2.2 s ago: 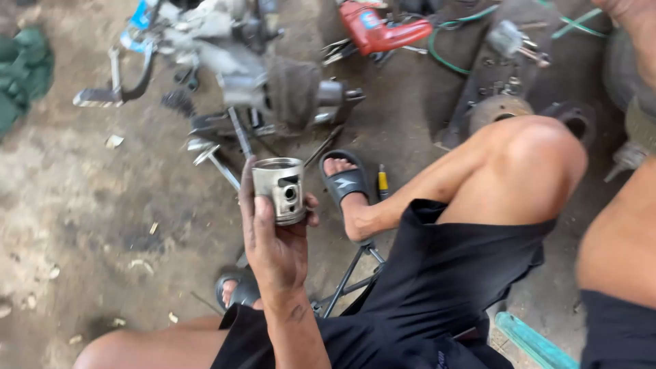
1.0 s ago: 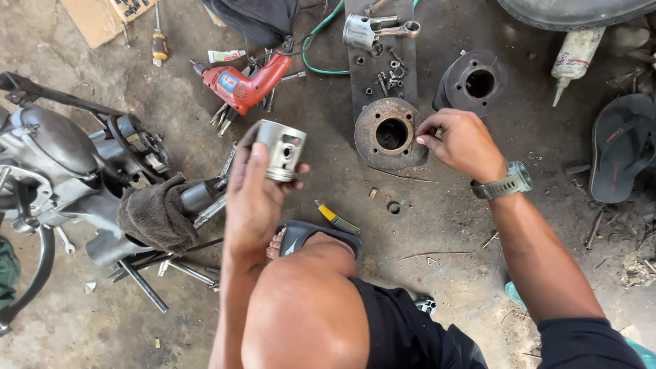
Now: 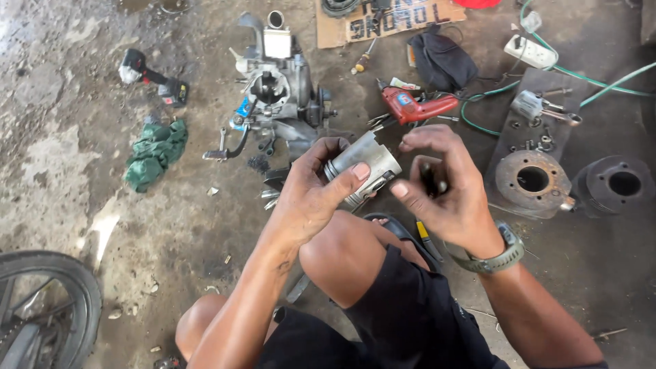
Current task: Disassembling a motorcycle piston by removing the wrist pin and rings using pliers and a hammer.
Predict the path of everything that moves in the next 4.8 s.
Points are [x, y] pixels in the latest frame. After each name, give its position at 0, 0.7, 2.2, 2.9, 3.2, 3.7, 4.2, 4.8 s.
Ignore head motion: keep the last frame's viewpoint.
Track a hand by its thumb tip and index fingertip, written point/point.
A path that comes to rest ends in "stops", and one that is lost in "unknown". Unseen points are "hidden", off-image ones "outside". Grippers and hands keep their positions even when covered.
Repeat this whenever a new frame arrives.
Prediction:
silver piston: [363, 169] [324, 197] [328, 244] [331, 245] [316, 255] [345, 218] [425, 233] [378, 249]
dark-handled needle-nose pliers: [434, 180] [379, 240] [356, 221] [364, 220] [418, 239] [536, 160] [564, 232] [457, 252]
left hand: [364, 169]/[355, 157] [311, 204]/[317, 176] [331, 249]/[331, 214] [340, 256]/[332, 219] [326, 267]/[311, 228] [364, 251]/[333, 216] [433, 263]/[420, 227] [389, 287]/[364, 244]
right hand: [396, 183]/[409, 144] [337, 228]/[345, 212] [342, 232]/[347, 250] [343, 251]/[346, 245] [371, 239]/[363, 219] [527, 163]/[517, 138] outside [466, 243]/[512, 244]

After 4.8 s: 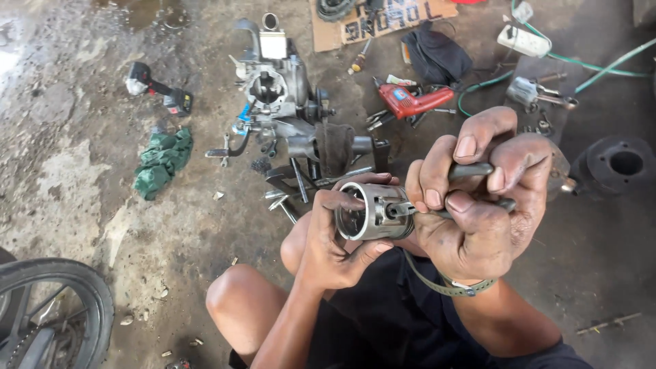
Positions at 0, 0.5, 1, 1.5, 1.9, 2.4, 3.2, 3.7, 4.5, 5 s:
silver piston: [373, 211] [330, 220] [312, 217] [270, 241] [255, 245] [257, 245] [255, 248] [271, 250] [275, 255] [250, 284]
dark-handled needle-nose pliers: [446, 200] [393, 207] [344, 196] [287, 220] [267, 231] [275, 229] [378, 148] [371, 185] [298, 231] [235, 262]
left hand: [385, 246]/[360, 209] [343, 252]/[321, 216] [329, 236]/[300, 211] [285, 254]/[258, 238] [269, 260]/[244, 240] [270, 257]/[247, 237] [262, 256]/[244, 242] [275, 265]/[259, 246] [289, 270]/[254, 243] [280, 300]/[239, 261]
right hand: [454, 191]/[496, 184] [435, 182]/[448, 188] [374, 194]/[371, 177] [317, 185]/[311, 216] [303, 215]/[292, 234] [314, 204]/[305, 225] [409, 135]/[392, 99] [408, 163]/[401, 153] [331, 210]/[317, 215] [230, 229]/[256, 251]

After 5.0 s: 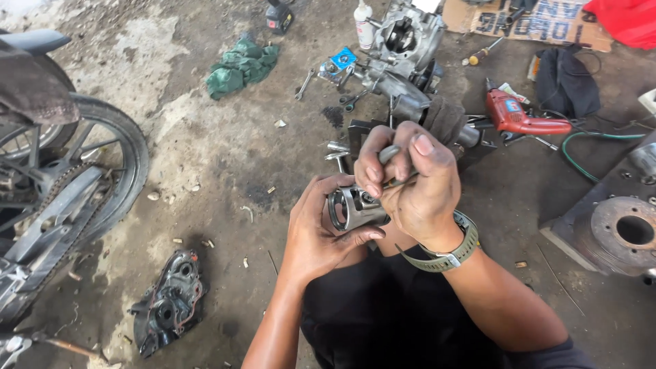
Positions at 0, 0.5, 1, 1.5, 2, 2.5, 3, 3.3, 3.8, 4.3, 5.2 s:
silver piston: [356, 208] [347, 209] [342, 210] [355, 210] [353, 208] [353, 208] [346, 211] [348, 212] [348, 213] [348, 212] [445, 165]
dark-handled needle-nose pliers: [387, 176] [354, 178] [350, 169] [355, 169] [346, 171] [349, 175] [349, 182] [359, 184] [356, 186] [382, 183] [631, 197]
left hand: [382, 236]/[352, 182] [370, 231]/[336, 184] [346, 173]/[349, 145] [350, 163]/[355, 162] [344, 166]/[344, 163] [341, 170]/[338, 162] [307, 191]/[317, 173] [364, 220]/[334, 190] [362, 220]/[338, 196] [363, 223]/[339, 196] [430, 190]/[402, 130]
right hand: [411, 140]/[406, 176] [366, 148]/[368, 181] [366, 158]/[367, 186] [370, 154]/[372, 188] [361, 154]/[368, 190] [370, 146]/[378, 183] [360, 159]/[369, 197] [369, 168]/[367, 199] [370, 187]/[360, 210] [402, 173]/[391, 197] [613, 185]/[609, 180]

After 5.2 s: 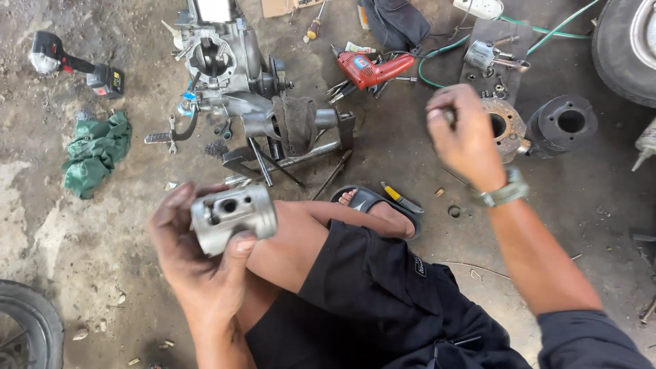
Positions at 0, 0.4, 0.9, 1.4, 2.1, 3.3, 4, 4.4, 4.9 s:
silver piston: [234, 218] [265, 187] [234, 193] [163, 204] [90, 214] [112, 220] [151, 217] [171, 197] [182, 171]
dark-handled needle-nose pliers: [450, 118] [486, 124] [485, 122] [474, 116] [474, 116] [474, 116] [474, 116] [474, 116] hidden
left hand: [249, 239]/[193, 194] [226, 185]/[242, 149] [214, 208]/[209, 165] [129, 223]/[134, 167] [69, 225]/[75, 205] [159, 223]/[101, 209] [189, 223]/[140, 203] [198, 211]/[142, 194] [220, 177]/[177, 159]
right hand: [437, 111]/[433, 108] [490, 129]/[494, 114] [488, 129]/[490, 108] [465, 109]/[469, 88] [368, 86]/[364, 75] [368, 121]/[364, 119] [376, 120]/[373, 116] [348, 42]/[349, 45] [308, 42]/[315, 36]

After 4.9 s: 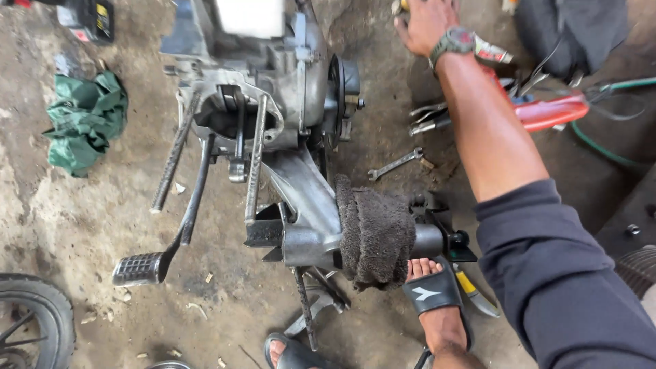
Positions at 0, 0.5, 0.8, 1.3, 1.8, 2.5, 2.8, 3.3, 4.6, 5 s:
silver piston: [168, 366] outside outside outside outside outside outside outside outside outside
yellow-handled screwdriver: [402, 5] outside outside outside outside outside outside outside outside outside
left hand: [231, 341]/[166, 300] outside/[183, 330] outside outside outside outside outside outside outside outside
right hand: [396, 18]/[410, 6] outside/[415, 2] outside outside outside outside outside outside outside outside

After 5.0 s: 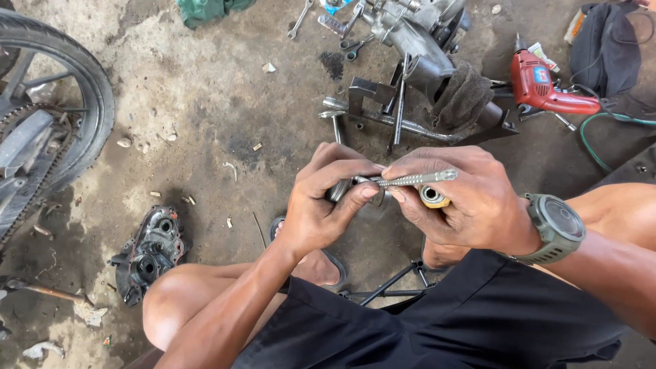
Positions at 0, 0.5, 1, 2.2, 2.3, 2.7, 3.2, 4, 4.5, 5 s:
silver piston: [357, 192] [311, 179] [264, 172] [273, 190] [276, 187] [308, 197] [354, 207] [348, 202] [354, 207] [338, 194]
yellow-handled screwdriver: [433, 195] [370, 156] [379, 204] stops
ribbed steel punch rod: [410, 179] [319, 108] [203, 102] [215, 155] [215, 141] [308, 125] [396, 143] [396, 193] [392, 189] [376, 153]
claw hammer: hidden hidden hidden [339, 209] [348, 187] [412, 113] [420, 105] [417, 169] [404, 162] [498, 119]
left hand: [374, 190]/[378, 171] [316, 159]/[316, 148] [250, 151]/[252, 137] [264, 176]/[265, 170] [265, 171]/[268, 162] [311, 178]/[320, 157] [358, 179]/[373, 167] [362, 192]/[373, 175] [365, 194]/[376, 185] [348, 175]/[358, 169]
right hand: [398, 192]/[394, 183] [357, 159]/[355, 151] [326, 212]/[332, 208] [325, 191]/[329, 186] [324, 195]/[342, 174] [406, 157]/[385, 105] [382, 149]/[393, 141] [380, 201]/[385, 191] [378, 203]/[383, 182] [479, 157]/[455, 128]

